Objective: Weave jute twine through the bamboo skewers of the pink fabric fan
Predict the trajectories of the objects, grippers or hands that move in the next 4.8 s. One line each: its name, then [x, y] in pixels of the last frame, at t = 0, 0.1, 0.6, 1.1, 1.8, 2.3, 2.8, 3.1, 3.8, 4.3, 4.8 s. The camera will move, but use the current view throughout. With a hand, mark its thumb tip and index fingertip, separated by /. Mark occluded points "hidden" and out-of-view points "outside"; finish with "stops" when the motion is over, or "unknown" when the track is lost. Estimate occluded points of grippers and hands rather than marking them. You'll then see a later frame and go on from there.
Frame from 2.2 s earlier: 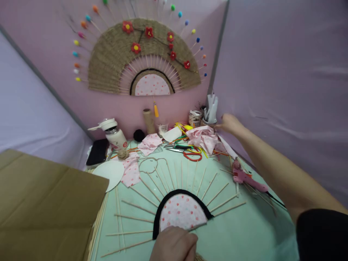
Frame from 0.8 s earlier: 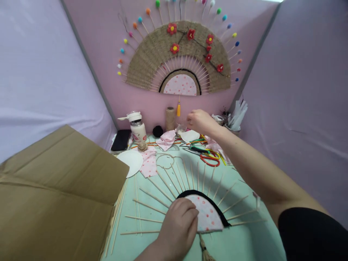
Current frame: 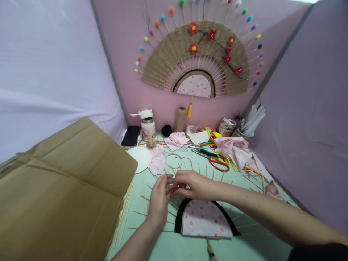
pink fabric fan with bamboo skewers: [206, 219] [206, 219] [206, 219] [206, 219] [206, 219] [206, 219] [206, 219] [206, 219] [206, 219] [195, 212] [191, 219]
clear plastic ruler: [169, 176] [164, 167] [169, 171] [171, 172] [173, 171] [178, 174] [179, 176] [179, 175] [183, 175] [188, 178] [184, 177]
red pen: hidden hidden hidden hidden hidden [221, 173] [229, 183] [225, 187] [225, 194] [212, 203] [209, 209]
left hand: [168, 176]/[172, 175] [169, 176]/[172, 177] [171, 178]/[176, 182] [173, 179]/[178, 183] [175, 180]/[180, 183] [178, 181]/[182, 184] [182, 184]/[186, 185] [182, 184]/[187, 186] [187, 187]/[185, 180] [193, 194]/[185, 184] [186, 191]/[182, 179]
right hand: [176, 191]/[174, 192] [178, 178]/[176, 179] [175, 142]/[172, 139] [185, 140]/[184, 140] [191, 134]/[188, 130] [222, 173]/[217, 164] [220, 182]/[218, 179] [216, 185]/[214, 183] [222, 219]/[213, 196] [215, 228]/[209, 214] [210, 243]/[205, 221]

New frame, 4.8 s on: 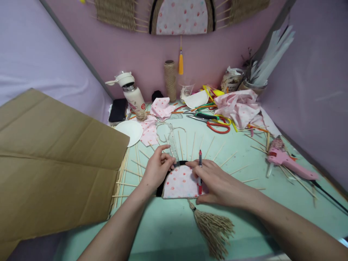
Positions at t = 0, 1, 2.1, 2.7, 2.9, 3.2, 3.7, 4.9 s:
clear plastic ruler: [173, 145] [194, 161] [169, 141] [178, 141] [179, 143] stops
red pen: [200, 172] [221, 153] [210, 161] [216, 158] [218, 158] [218, 158] [218, 156] [203, 143]
left hand: [175, 158]/[172, 148] [178, 165]/[190, 164] [172, 142]/[171, 140] [179, 149]/[178, 144] [181, 151]/[180, 147] [180, 152]/[179, 149] [180, 153]/[177, 151] [179, 153]/[178, 152]
right hand: [199, 199]/[195, 183] [206, 160]/[206, 155] [198, 165]/[207, 167] [204, 158]/[205, 161] [206, 156]/[207, 160] [206, 157]/[207, 161] [206, 154]/[208, 160] [193, 146]/[193, 148]

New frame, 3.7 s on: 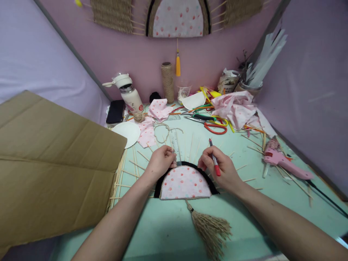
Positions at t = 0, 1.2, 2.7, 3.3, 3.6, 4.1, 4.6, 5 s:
red pen: [214, 157] [200, 145] [198, 147] [199, 147] [196, 148] stops
right hand: [203, 156]/[204, 161] [190, 147]/[190, 149] [193, 145]/[192, 149] [192, 147]/[190, 147] [190, 148]/[188, 150] stops

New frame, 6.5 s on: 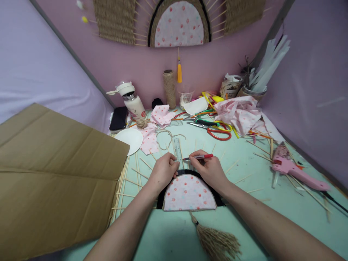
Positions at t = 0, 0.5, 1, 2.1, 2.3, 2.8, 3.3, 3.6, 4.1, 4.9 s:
clear plastic ruler: [178, 154] [177, 155] [177, 155] [187, 151] [188, 151] [187, 154] stops
red pen: [198, 157] [199, 157] [199, 157] [213, 153] [213, 153] [212, 153] [211, 152] [210, 153] [208, 154] [205, 155]
left hand: [178, 162]/[177, 162] [178, 162]/[177, 161] [178, 162]/[177, 162] [184, 158]/[183, 156] [186, 158]/[186, 157] [185, 160]/[185, 159] stops
right hand: [192, 157]/[190, 160] [193, 157]/[191, 161] [193, 157]/[190, 161] [205, 152]/[202, 154] [205, 153]/[202, 155] [204, 153]/[201, 156] [204, 153]/[201, 155] [203, 154]/[201, 156] [203, 154]/[200, 159] [201, 155]/[197, 159]

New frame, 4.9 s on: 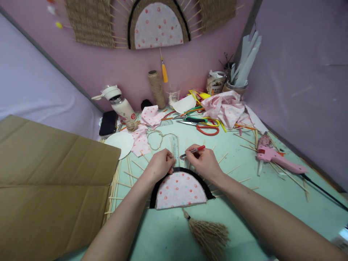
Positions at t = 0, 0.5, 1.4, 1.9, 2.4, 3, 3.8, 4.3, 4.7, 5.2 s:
red pen: [193, 152] [193, 152] [193, 151] [193, 151] [196, 149] [203, 177] [200, 177] stops
right hand: [189, 152]/[186, 157] [188, 152]/[186, 157] [189, 152]/[186, 157] [189, 152]/[187, 157] [192, 149]/[189, 154] [208, 192]/[198, 180] [203, 182]/[196, 180] stops

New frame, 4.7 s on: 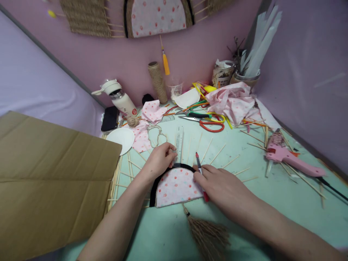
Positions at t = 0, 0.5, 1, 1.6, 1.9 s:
red pen: [202, 176] [201, 176] [202, 176] [201, 158] [203, 154]
right hand: [204, 182]/[197, 179] [204, 182]/[197, 180] [204, 184]/[197, 179] [195, 156]/[189, 153] [198, 151]/[193, 150]

